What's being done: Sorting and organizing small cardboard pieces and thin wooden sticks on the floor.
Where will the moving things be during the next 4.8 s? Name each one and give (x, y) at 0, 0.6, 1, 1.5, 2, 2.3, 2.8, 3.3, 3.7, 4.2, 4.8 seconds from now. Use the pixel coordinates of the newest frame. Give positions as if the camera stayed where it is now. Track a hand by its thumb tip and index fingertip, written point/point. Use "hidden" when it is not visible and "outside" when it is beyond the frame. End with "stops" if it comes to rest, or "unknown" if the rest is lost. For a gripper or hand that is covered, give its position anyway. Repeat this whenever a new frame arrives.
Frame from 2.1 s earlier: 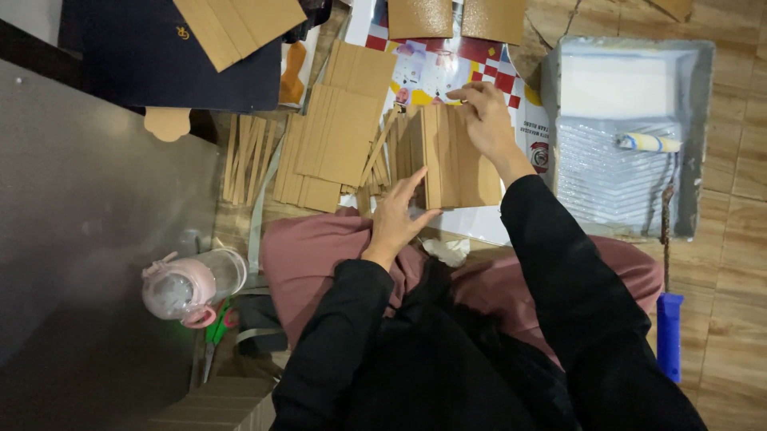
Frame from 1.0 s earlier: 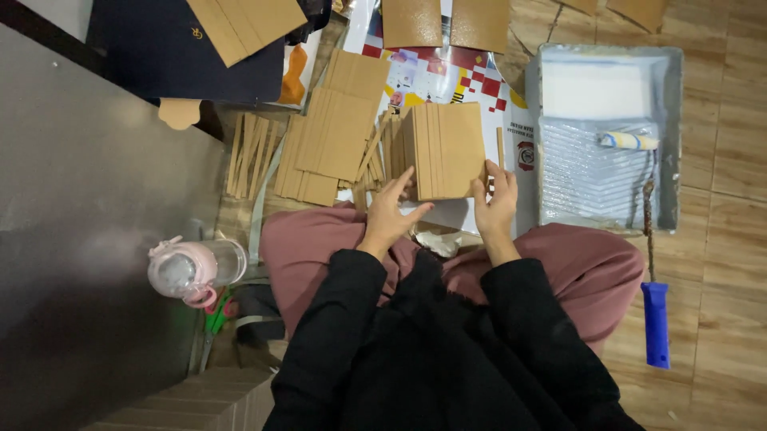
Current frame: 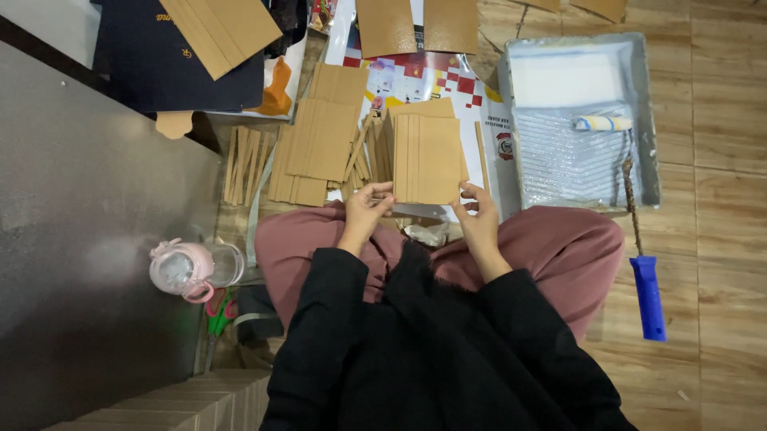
cardboard panel with attached strips: (428, 159) (426, 159) (402, 149) (316, 135) stops
plain cardboard sheet: hidden hidden (447, 159) (424, 158) (425, 152) (424, 132) stops
thin cardboard strip: (357, 147) (357, 147) (357, 147) (357, 147) (357, 147) (357, 147) (362, 149) (320, 172) (322, 187) (338, 180) (347, 185)
thin cardboard strip: hidden hidden hidden hidden hidden hidden hidden hidden (371, 156) (370, 180) (367, 198)
left hand: (394, 199)/(390, 183) (389, 195)/(388, 182) (367, 188)/(367, 179) (283, 167)/(281, 159) (273, 159)/(272, 153) (343, 142)/(344, 142) (366, 139)/(360, 144) (317, 167)/(313, 170) (317, 173)/(313, 173) (346, 174)/(349, 172) (363, 178)/(359, 187)
right hand: (454, 202)/(463, 182) (460, 202)/(464, 186) (442, 189)/(444, 173) (454, 188)/(453, 176) (454, 185)/(466, 179) (453, 160)/(462, 154) (452, 158)/(455, 155) (370, 170)/(371, 163) (375, 173)/(373, 176) (381, 210)/(377, 226) (380, 214)/(378, 215)

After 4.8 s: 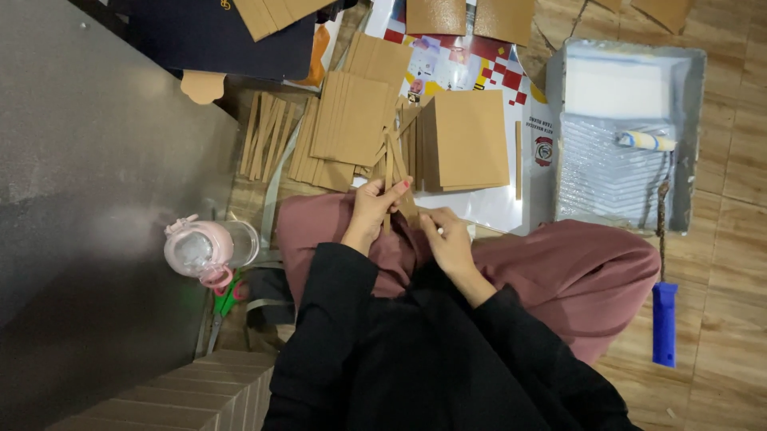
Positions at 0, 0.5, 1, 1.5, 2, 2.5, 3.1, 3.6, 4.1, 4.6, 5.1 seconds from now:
thin cardboard strip: (388, 180) (382, 181) (384, 181) (386, 179) (387, 179) (356, 174) (351, 170) (361, 171) (380, 172) (382, 170) (384, 165)
thin cardboard strip: (410, 198) (427, 152) (468, 136) (448, 136) (439, 137) stops
thin cardboard strip: (401, 175) (398, 185) (403, 185) (405, 183) (406, 183) (386, 196) (355, 176) (367, 173) (384, 174) hidden hidden
thin cardboard strip: hidden hidden hidden hidden hidden (394, 134) (394, 132) (398, 145) (411, 154) (457, 120) (449, 135)
left hand: (414, 178)/(406, 185) (407, 173)/(403, 185) (405, 176)/(402, 183) (409, 177)/(406, 180) (410, 175)/(408, 177) (365, 161)/(375, 167) (360, 169)/(365, 163) (376, 167)/(374, 163) (406, 181)/(402, 177) (406, 180)/(404, 177) (408, 176)/(406, 171)
right hand: (422, 216)/(418, 216) (431, 188)/(434, 186) (464, 158)/(467, 156) (457, 154)/(463, 147) (443, 159)/(448, 153) (436, 168)/(436, 164) (384, 135)/(397, 144) (398, 152)/(399, 156) (411, 167)/(413, 163) (454, 137)/(456, 134) (451, 143)/(453, 135)

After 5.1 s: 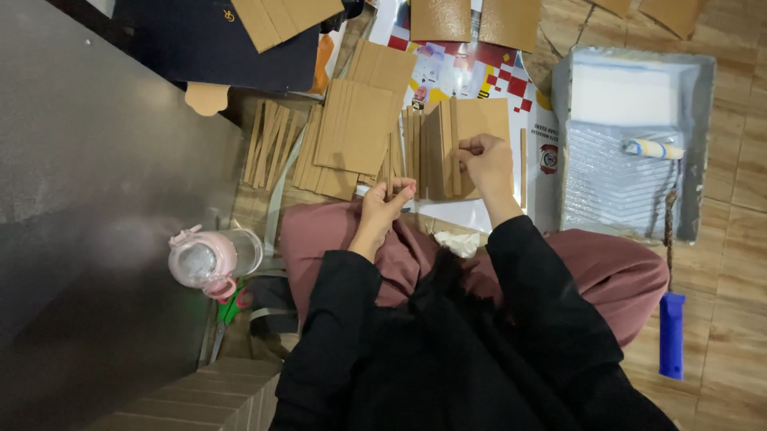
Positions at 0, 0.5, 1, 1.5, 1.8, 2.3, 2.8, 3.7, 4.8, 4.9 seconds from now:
thin cardboard strip: (389, 177) (427, 173) (434, 167) (439, 166) (427, 164) (395, 168) (385, 166) (350, 187) stops
thin cardboard strip: hidden hidden hidden hidden hidden hidden (390, 173) (356, 184) stops
left hand: (415, 188)/(412, 183) (447, 198)/(437, 153) (450, 198)/(442, 150) (450, 197)/(446, 152) (447, 184)/(435, 152) (402, 167)/(406, 162) (398, 173)/(395, 153) (352, 168)/(357, 162) stops
right hand: (457, 154)/(460, 146) (455, 156)/(456, 147) (458, 206)/(463, 162) (456, 202)/(463, 162) (457, 202)/(463, 159) (481, 197)/(489, 181) (445, 225)/(442, 221) (394, 178)/(405, 177) (397, 184)/(404, 185) (388, 181)/(400, 183)

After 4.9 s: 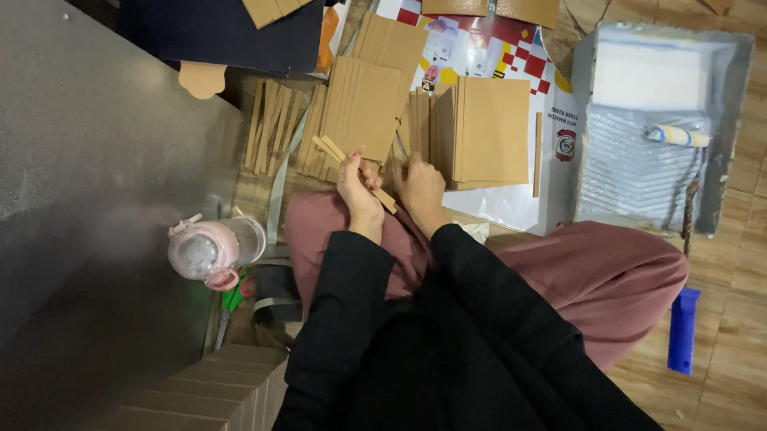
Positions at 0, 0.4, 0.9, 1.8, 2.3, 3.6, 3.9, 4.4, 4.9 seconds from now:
thin cardboard strip: (354, 175) (353, 176) (353, 174) (384, 172) (396, 173) (402, 166) (402, 165) (392, 166) (304, 157)
thin cardboard strip: (360, 171) (359, 172) (359, 170) (390, 172) (397, 167) (396, 157) stops
thin cardboard strip: hidden hidden (405, 147) (438, 174) (427, 180) (476, 127) stops
left hand: (356, 154)/(360, 148) (356, 155)/(361, 151) (356, 153)/(362, 148) (405, 161)/(405, 162) (423, 172)/(418, 171) (428, 168)/(428, 159) (427, 167)/(428, 158) (411, 159)/(412, 151) (304, 144)/(314, 133)
right hand: (396, 167)/(409, 170) (386, 164)/(403, 166) (393, 169)/(403, 168) (453, 218)/(461, 219) (439, 219)/(449, 221) (477, 147)/(483, 136) (478, 148)/(481, 139) (485, 144)/(481, 139) (419, 177)/(421, 171)

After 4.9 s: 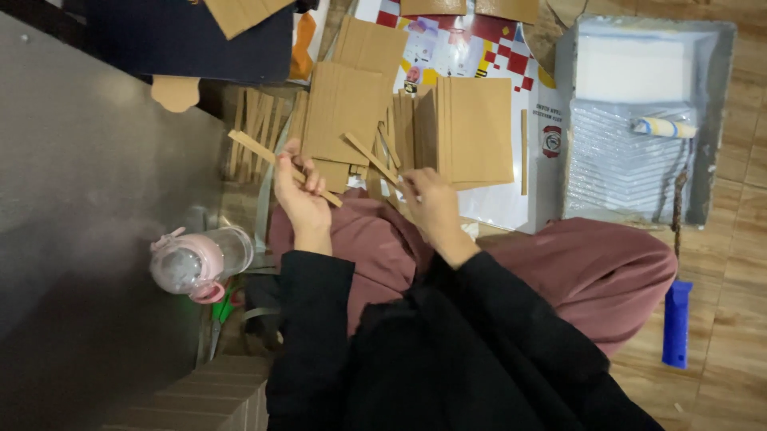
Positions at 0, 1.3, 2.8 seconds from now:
thin cardboard strip: (285, 168) (303, 168) (303, 168)
thin cardboard strip: (380, 165) (462, 131) (460, 132)
left hand: (283, 155)/(294, 143) (303, 156)/(315, 145) (303, 156)/(315, 145)
right hand: (402, 182)/(404, 176) (466, 143)/(470, 133) (389, 193)/(379, 167)

